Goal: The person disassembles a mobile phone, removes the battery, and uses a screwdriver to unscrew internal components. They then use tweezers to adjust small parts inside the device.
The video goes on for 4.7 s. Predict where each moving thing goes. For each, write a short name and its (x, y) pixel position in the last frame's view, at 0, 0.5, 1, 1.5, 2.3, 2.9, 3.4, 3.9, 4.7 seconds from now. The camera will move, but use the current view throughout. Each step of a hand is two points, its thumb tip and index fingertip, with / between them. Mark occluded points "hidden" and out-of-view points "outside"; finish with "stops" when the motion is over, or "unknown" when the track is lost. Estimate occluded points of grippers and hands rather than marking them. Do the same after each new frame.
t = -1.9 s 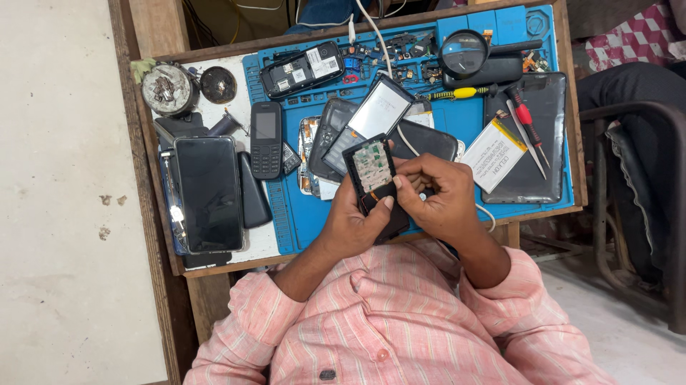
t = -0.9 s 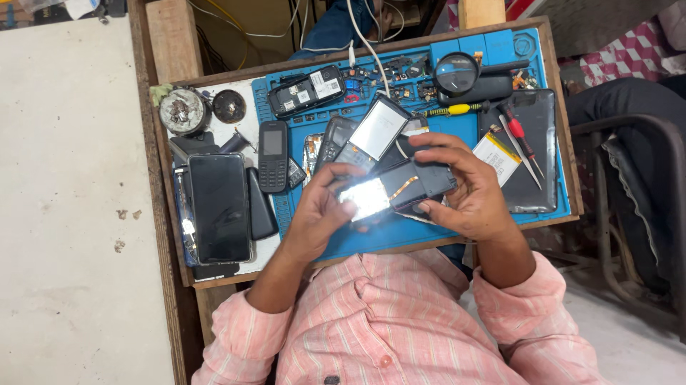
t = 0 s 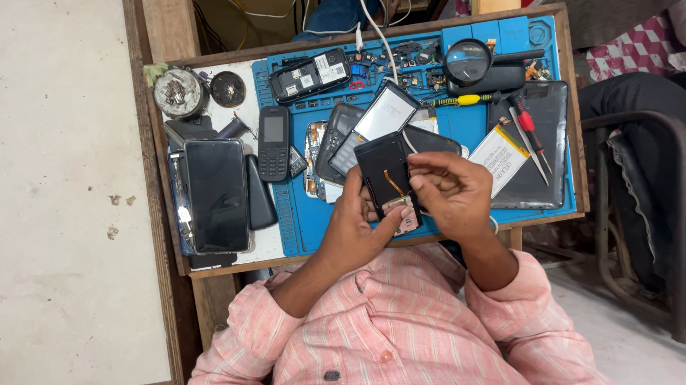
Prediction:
opened black phone body with circuit board: (387, 184) (392, 184) (393, 191) (381, 197) (389, 202) (390, 192) (371, 212) (374, 225) (416, 162)
red and black screwdriver: (527, 124) (527, 124) (527, 124) (527, 124) (527, 124) (524, 127) (545, 125) (488, 131) (507, 129)
left hand: (404, 210)/(383, 165) (409, 213)/(386, 170) (408, 214)/(385, 169) (379, 214)/(379, 160) (379, 212)/(389, 171) (383, 202)/(375, 167) (366, 218)/(349, 168) (369, 242)/(382, 199) (406, 193)/(402, 139)
right hand: (415, 178)/(416, 156) (415, 175)/(421, 164) (416, 179)/(422, 172) (399, 195)/(401, 185) (390, 206)/(398, 190) (531, 150)/(545, 128) (531, 146)/(537, 121) (464, 145)/(546, 102) (484, 138)/(559, 107)

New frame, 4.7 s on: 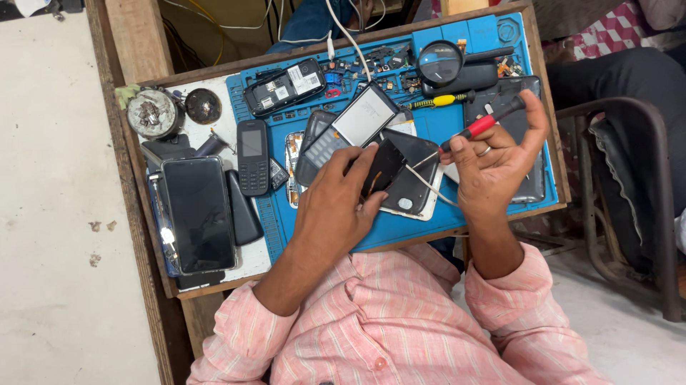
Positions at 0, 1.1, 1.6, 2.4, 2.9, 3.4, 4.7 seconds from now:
opened black phone body with circuit board: (381, 171) (373, 175) (363, 200) stops
red and black screwdriver: (478, 127) hidden hidden (480, 148) stops
yellow and black screwdriver: (443, 101) (440, 107) (451, 128) (494, 124) (483, 135) (456, 174) (396, 160)
phone front cover with keypad: (352, 128) (352, 128) (352, 128) (352, 128) (353, 127) (333, 117) (289, 161)
white charging cable: (416, 174) (416, 174) (416, 174) (416, 174) (416, 174) (402, 165) (417, 108)
black tablet back panel: (402, 171) (402, 171) (402, 171) (402, 171) (402, 171) (402, 171) (332, 178)
white tablet frame: (433, 198) (433, 198) (433, 198) (433, 198) (433, 198) (433, 198) (397, 201)
left hand: (384, 197)/(375, 144) (382, 210)/(368, 156) (346, 227)/(309, 130) (356, 235)/(299, 154) (368, 235)/(377, 137) (360, 234)/(372, 117) (286, 203)/(286, 140)
right hand: (457, 138)/(526, 103) (442, 118)/(448, 103) (446, 129)/(460, 108) (476, 127)/(500, 110) (478, 138)/(478, 126) (436, 188)/(444, 166) (409, 203)/(359, 136)

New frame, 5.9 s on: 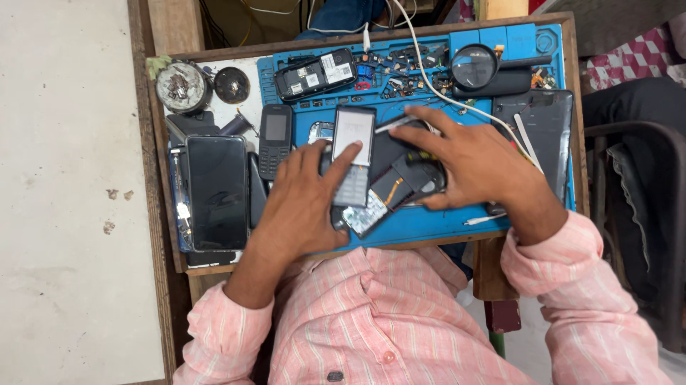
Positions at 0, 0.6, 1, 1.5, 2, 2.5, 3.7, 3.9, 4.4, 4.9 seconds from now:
opened black phone body with circuit board: (390, 192) (390, 192) (385, 208) (392, 184) (402, 177) (399, 180) stops
yellow and black screwdriver: (422, 156) (410, 163) (438, 189) (444, 168) (497, 172) (460, 182) (454, 195) (457, 187) (453, 181) (450, 186)
phone front cover with keypad: (353, 155) (352, 147) (356, 147) (315, 129) stops
left hand: (344, 231)/(356, 142) (341, 233)/(360, 135) (363, 206)/(352, 141) (290, 140)/(300, 120) (395, 216)/(393, 170) (397, 210)/(397, 175) (397, 207)/(395, 172) stops
right hand: (421, 204)/(395, 131) (419, 219)/(382, 130) (414, 226)/(407, 175) (413, 212)/(419, 156) (476, 177)/(494, 154) (440, 190)/(493, 177) (449, 204)/(475, 186) (439, 197)/(494, 175) (439, 212)/(491, 174) (452, 202)/(483, 182)

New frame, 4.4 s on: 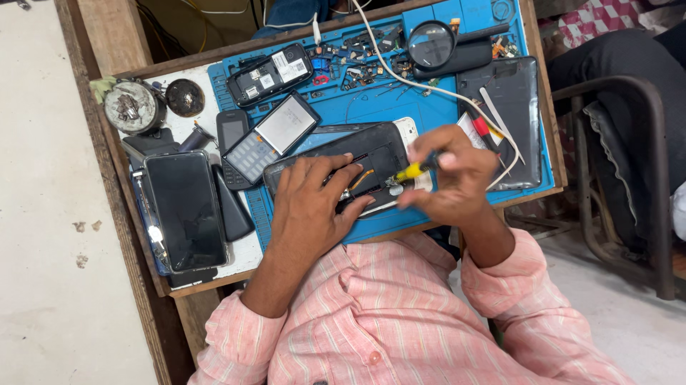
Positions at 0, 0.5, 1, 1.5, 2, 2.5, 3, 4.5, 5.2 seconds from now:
yellow and black screwdriver: (414, 170) (410, 176) (416, 181) (420, 170) (423, 169) (413, 187) (412, 182) (446, 161) (430, 178)
left hand: (369, 204)/(359, 169) (370, 201)/(359, 166) (369, 201)/(358, 166) (370, 202)/(359, 166) (383, 207)/(374, 169) (379, 198)/(370, 173) (385, 196)/(373, 172) (376, 197)/(382, 180) (347, 161)/(347, 152)
right hand: (405, 203)/(449, 159) (416, 192)/(441, 169) (420, 186)/(446, 165) (414, 180)/(451, 151) (416, 184)/(458, 154) (411, 190)/(431, 180) (409, 190)/(439, 173) (434, 169)/(485, 149) (422, 182)/(454, 169)

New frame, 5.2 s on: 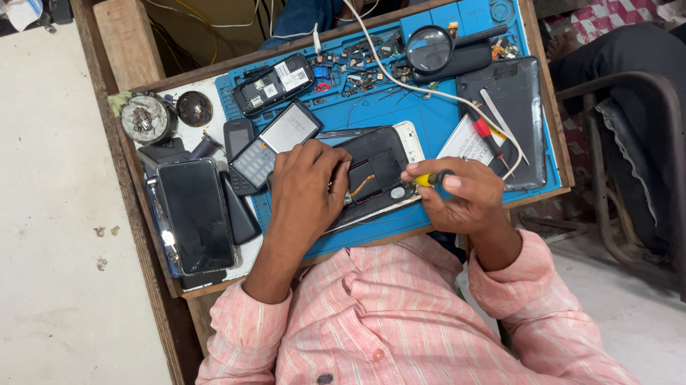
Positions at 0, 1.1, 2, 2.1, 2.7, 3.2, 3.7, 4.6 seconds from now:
opened black phone body with circuit board: (362, 184) (360, 187) (357, 194) (356, 194) (354, 192) (354, 194) (354, 197) (353, 200)
yellow and black screwdriver: (426, 180) (425, 183) (412, 209) (412, 199) (412, 193) (416, 195) (419, 197) (423, 200)
left hand: (347, 165)/(346, 157) (366, 213)/(351, 173) (361, 217)/(343, 190) (361, 218)/(343, 190) (359, 217)/(341, 190) (359, 219)/(340, 193) stops
right hand: (420, 184)/(446, 170) (414, 192)/(449, 177) (406, 204)/(423, 200) (402, 213)/(434, 195) (407, 222)/(447, 185) (426, 203)/(447, 182) (423, 205)/(445, 190) (430, 202)/(449, 187)

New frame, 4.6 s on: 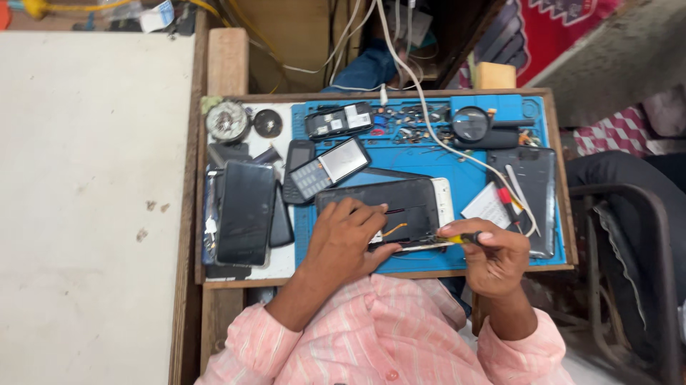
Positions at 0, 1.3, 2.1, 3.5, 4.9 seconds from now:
opened black phone body with circuit board: (392, 228) (404, 225) (410, 223) (417, 222) (417, 222)
yellow and black screwdriver: (458, 238) (461, 233) (475, 234) (486, 231) (463, 238)
left hand: (396, 251)/(385, 220) (412, 255)/(408, 228) (426, 244)/(420, 237) (422, 249)/(424, 222) (425, 246)/(426, 225)
right hand: (464, 242)/(484, 230) (454, 239)/(497, 231) (472, 238)/(516, 230) (480, 238)/(526, 229) (460, 250)/(489, 232)

